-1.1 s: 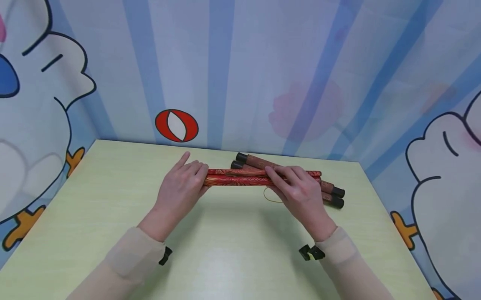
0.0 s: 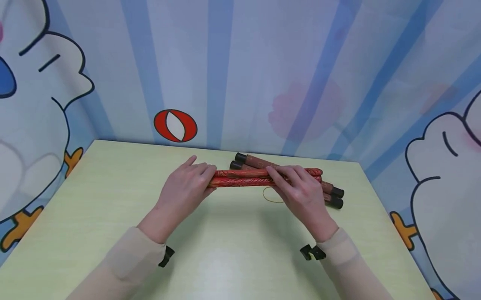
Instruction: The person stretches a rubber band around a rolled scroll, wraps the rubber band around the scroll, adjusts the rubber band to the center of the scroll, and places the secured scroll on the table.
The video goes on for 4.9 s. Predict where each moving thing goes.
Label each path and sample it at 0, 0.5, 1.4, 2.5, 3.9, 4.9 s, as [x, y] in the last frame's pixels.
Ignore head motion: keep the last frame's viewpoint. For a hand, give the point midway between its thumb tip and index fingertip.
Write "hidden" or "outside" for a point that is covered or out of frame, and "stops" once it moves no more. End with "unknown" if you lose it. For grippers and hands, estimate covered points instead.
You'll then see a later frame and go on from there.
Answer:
red and gold rolled scroll: [254, 178] [259, 177] [259, 175] [252, 174] [252, 179] [245, 182]
right hand: [266, 174] [270, 173] [270, 172] [261, 171] [265, 176] [259, 181]

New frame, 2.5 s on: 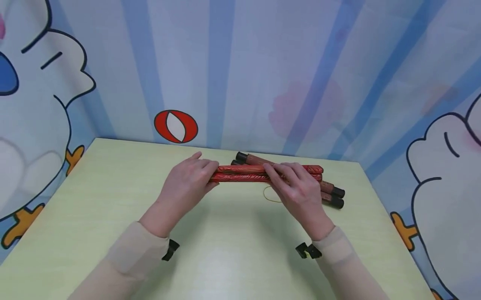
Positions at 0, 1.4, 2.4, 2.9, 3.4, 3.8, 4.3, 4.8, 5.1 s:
red and gold rolled scroll: [253, 173] [253, 178] [246, 181] [251, 181] [245, 179] stops
right hand: [263, 170] [266, 175] [260, 180] [264, 179] [262, 179] stops

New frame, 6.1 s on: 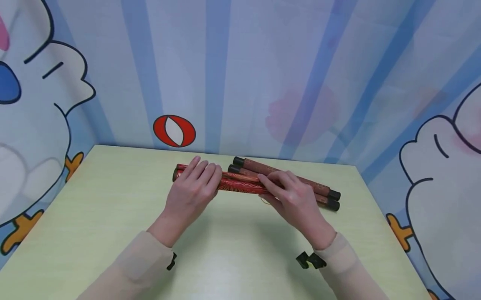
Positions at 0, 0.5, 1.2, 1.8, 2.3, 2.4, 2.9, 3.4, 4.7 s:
left hand: [218, 171] [221, 171] [219, 176] [224, 179] [227, 182] [228, 183] [223, 182] stops

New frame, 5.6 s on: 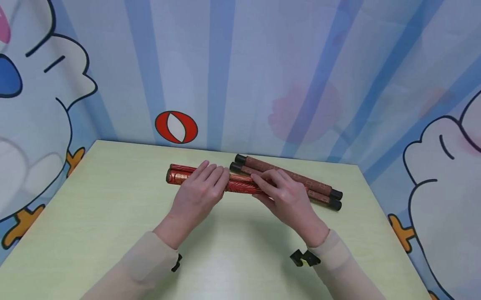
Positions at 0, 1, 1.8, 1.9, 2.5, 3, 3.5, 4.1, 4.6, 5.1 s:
red and gold rolled scroll: [235, 183] [234, 184] [233, 183] [231, 183] [233, 183] [233, 184] [230, 183] [233, 184] [220, 182] [212, 182]
left hand: [226, 176] [227, 177] [228, 175] [226, 175] [231, 179] [232, 180] [236, 181] [225, 181] [215, 189] [209, 199]
right hand: [251, 184] [249, 185] [248, 184] [248, 184] [247, 185] [247, 185] [246, 184] [245, 184] [232, 180] [222, 180]

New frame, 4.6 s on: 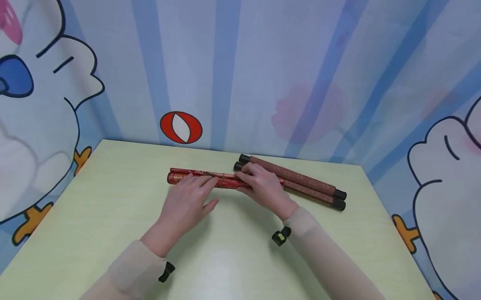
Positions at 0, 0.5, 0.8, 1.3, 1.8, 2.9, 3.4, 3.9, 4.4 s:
red and gold rolled scroll: [225, 181] [217, 182] [211, 182] [212, 180] stops
left hand: [220, 188] [213, 198] [213, 200] [213, 202] [212, 202] [219, 198] [223, 197] [227, 199] [230, 198]
right hand: [236, 180] [226, 180] [224, 179] [224, 177] [226, 176] [266, 183] [275, 198] [278, 197] [278, 196]

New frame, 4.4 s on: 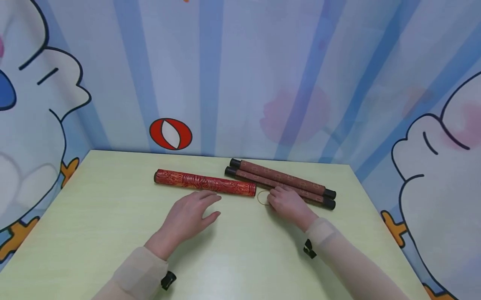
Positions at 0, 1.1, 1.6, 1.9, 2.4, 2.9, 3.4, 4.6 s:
thin yellow rubber band: [265, 197] [238, 208] [233, 199] [232, 199] [230, 196] [226, 192] [216, 197] [214, 189]
left hand: [222, 202] [235, 199] [233, 204] [230, 203] [229, 196] [224, 187] stops
right hand: [270, 198] [244, 198] [241, 192] [242, 190] [239, 190] [238, 192] [239, 194] [244, 196]

